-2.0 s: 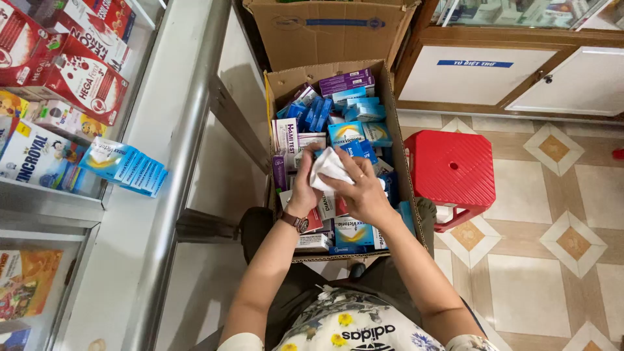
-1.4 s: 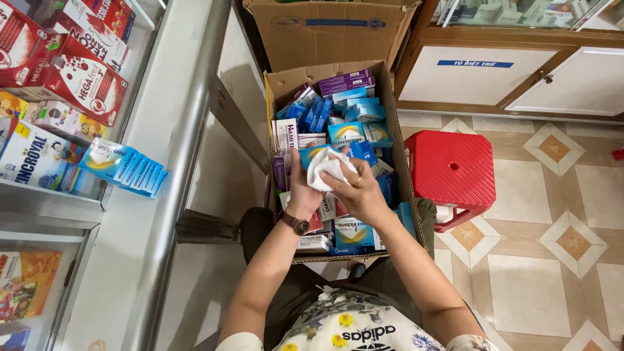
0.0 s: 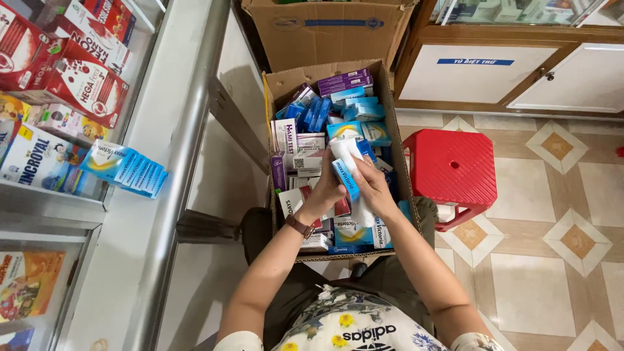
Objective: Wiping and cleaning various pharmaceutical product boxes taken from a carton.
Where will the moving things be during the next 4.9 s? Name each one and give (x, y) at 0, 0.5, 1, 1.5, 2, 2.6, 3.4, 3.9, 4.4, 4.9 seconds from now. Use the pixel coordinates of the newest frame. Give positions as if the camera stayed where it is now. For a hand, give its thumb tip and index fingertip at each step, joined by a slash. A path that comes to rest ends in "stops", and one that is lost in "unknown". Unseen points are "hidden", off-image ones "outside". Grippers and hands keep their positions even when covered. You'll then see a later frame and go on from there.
white wiping cloth: (355, 175) (352, 190) (358, 175) (358, 173) (359, 172) (373, 167) (409, 173) (415, 171) (414, 168) (328, 168)
light blue Maxx Victoria box: (345, 179) (330, 163) (257, 146) (95, 154) (101, 150) (92, 158) stops
light blue Maxx Victoria box: (387, 232) (387, 232) (387, 232) (387, 232) (387, 232) (387, 232) (387, 232) (383, 225) (367, 173) (320, 157)
left hand: (340, 190)/(331, 142) (318, 162)/(329, 141) (253, 162)/(245, 147) (102, 176)/(93, 161) (107, 187)/(108, 159) (170, 174)/(170, 147) (391, 211)/(384, 207) (399, 205)/(389, 194) (352, 166)/(358, 164) (294, 154)/(330, 138)
right hand: (352, 174)/(345, 156) (336, 184)/(341, 165) (353, 170)/(355, 161) (354, 170)/(358, 159) (355, 168)/(358, 157) (380, 156)/(372, 144) (433, 154)/(412, 140) (439, 152)/(418, 139) (431, 156)/(422, 144) (328, 193)/(321, 171)

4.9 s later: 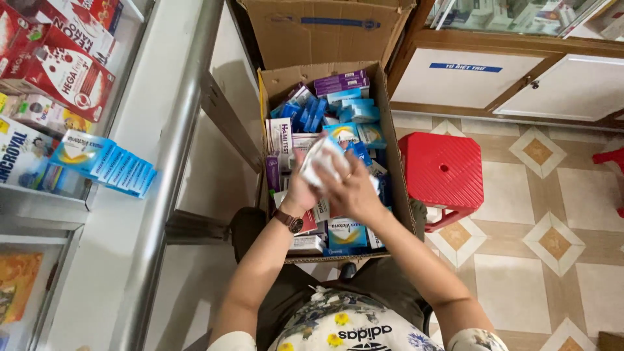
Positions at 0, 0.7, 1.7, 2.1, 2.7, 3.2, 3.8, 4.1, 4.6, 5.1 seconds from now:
white wiping cloth: (324, 162) (327, 171) (336, 160) (311, 182) (334, 184) (303, 182) (325, 159) (327, 195) (332, 187) (331, 178)
light blue Maxx Victoria box: (317, 151) (308, 148) (308, 163) (291, 155) (297, 162) (301, 158) (307, 167) (296, 160) (286, 172) (131, 217)
left hand: (290, 148)/(326, 133) (302, 164)/(300, 127) (284, 152)/(305, 130) (277, 147)/(285, 125) (295, 154)/(303, 150) (278, 149)/(318, 151) (296, 156)/(316, 143) (300, 167)/(293, 131) (305, 184)/(284, 149) (151, 229)/(133, 192)
right hand: (323, 187)/(317, 165) (331, 194)/(320, 166) (337, 173)/(335, 150) (328, 198)/(304, 186) (328, 188)/(321, 167) (320, 200)/(295, 188) (325, 183)/(317, 158) (325, 201)/(313, 182) (335, 199)/(319, 180) (334, 191)/(321, 170)

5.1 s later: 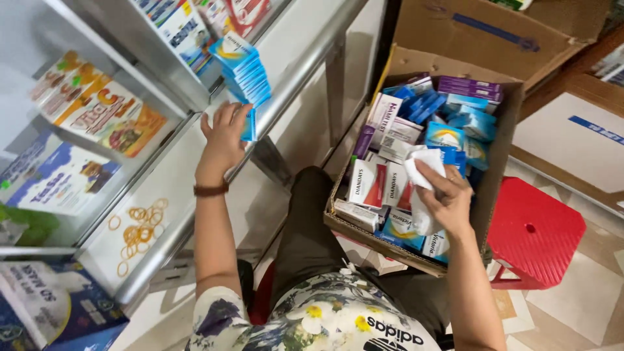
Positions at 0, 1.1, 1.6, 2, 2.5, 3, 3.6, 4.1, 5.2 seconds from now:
white wiping cloth: (424, 175) (503, 193) (494, 195) (501, 199) (421, 178) (435, 176) (450, 190) (456, 191) (433, 196)
light blue Maxx Victoria box: (438, 246) (438, 246) (449, 244) (446, 178) (431, 157) (430, 162) (438, 174) (430, 175) (417, 171)
left hand: (248, 143)/(253, 107) (416, 194)/(434, 191) (441, 236)/(452, 214) (439, 177)/(438, 165) (405, 147)/(431, 143) (408, 147)/(438, 141) (424, 189)/(443, 155) (420, 176)/(444, 151) (413, 164)/(420, 170)
right hand: (419, 190)/(419, 163) (533, 183)/(512, 169) (518, 184)/(502, 174) (528, 193)/(517, 178) (411, 201)/(416, 176) (418, 194)/(433, 167) (444, 205)/(445, 184) (454, 201)/(462, 177) (431, 200)/(442, 177)

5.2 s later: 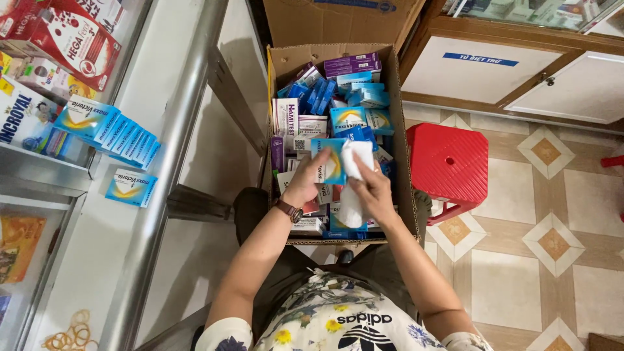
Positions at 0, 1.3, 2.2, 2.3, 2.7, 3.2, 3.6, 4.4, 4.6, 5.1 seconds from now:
white wiping cloth: (355, 175) (325, 177) (353, 169) (354, 169) (352, 169) (354, 167) (372, 157) (399, 169) (400, 170) (388, 164)
light blue Maxx Victoria box: (330, 161) (319, 150) (307, 153) (281, 163) (125, 202) (123, 184) stops
light blue Maxx Victoria box: (347, 223) (347, 223) (347, 223) (347, 223) (347, 223) (347, 223) (347, 223) (353, 216) (354, 216) (344, 154)
left hand: (325, 154)/(336, 155) (298, 136)/(328, 125) (327, 167)/(305, 122) (308, 173)/(282, 127) (169, 201)/(155, 166) (143, 201)/(155, 165) (150, 200)/(148, 158) (355, 200)/(357, 198) (355, 201)/(355, 199) (338, 147)/(337, 144)
right hand: (355, 180)/(356, 155) (335, 196)/(317, 176) (358, 187)/(347, 164) (359, 188)/(348, 166) (359, 189)/(347, 165) (362, 185)/(348, 164) (372, 174)/(368, 150) (414, 161)/(408, 140) (415, 162)/(408, 142) (395, 158)/(397, 133)

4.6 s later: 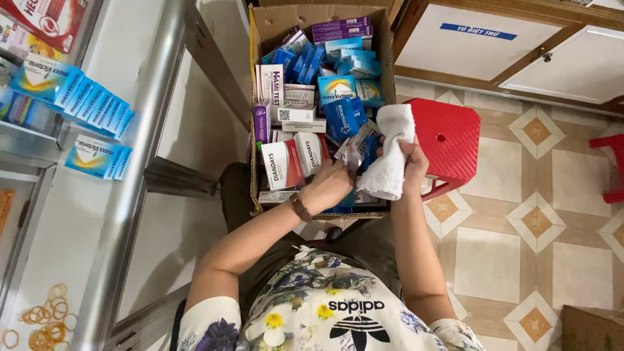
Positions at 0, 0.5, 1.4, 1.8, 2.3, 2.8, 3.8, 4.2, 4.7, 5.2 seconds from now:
white wiping cloth: (389, 152) (377, 146) (329, 148) (330, 152) (344, 151) (348, 146) (341, 160) (318, 164) (324, 167) (326, 153)
light blue Maxx Victoria box: (341, 199) (332, 135) (324, 133) (315, 134) (327, 149) (324, 146) (317, 146) (308, 141) (302, 142) (322, 137)
left hand: (343, 183)/(343, 181) (326, 127)/(325, 124) (301, 129)/(331, 114) (299, 140)/(316, 107) (338, 174)/(337, 126) (310, 140)/(328, 116) (311, 137)/(319, 125) (295, 127)/(314, 119) (285, 122)/(328, 122) (301, 133)/(334, 122)
right hand: (405, 144)/(399, 123) (384, 139)/(387, 114) (328, 171)/(323, 144) (333, 179)/(322, 151) (355, 168)/(341, 150) (354, 162)/(344, 145) (341, 167)/(339, 139) (326, 188)/(308, 169) (331, 189)/(312, 179) (333, 172)/(315, 158)

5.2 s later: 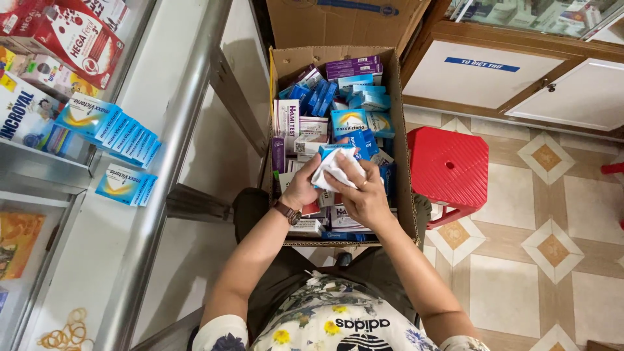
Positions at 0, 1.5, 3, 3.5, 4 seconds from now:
white wiping cloth: (337, 171) (364, 164) (423, 177) stops
light blue Maxx Victoria box: (334, 156) (122, 171) (118, 178) stops
dark blue medicine box: (343, 236) (343, 236) (343, 236) (343, 230) (365, 211)
left hand: (314, 152)/(345, 142) (135, 195)/(134, 161) (373, 179)/(377, 172) (345, 237)/(357, 226) (356, 204)/(369, 205)
right hand: (345, 189)/(327, 176) (371, 184)/(359, 161) (442, 171)/(428, 151) (437, 171)/(421, 153) (437, 170)/(422, 151)

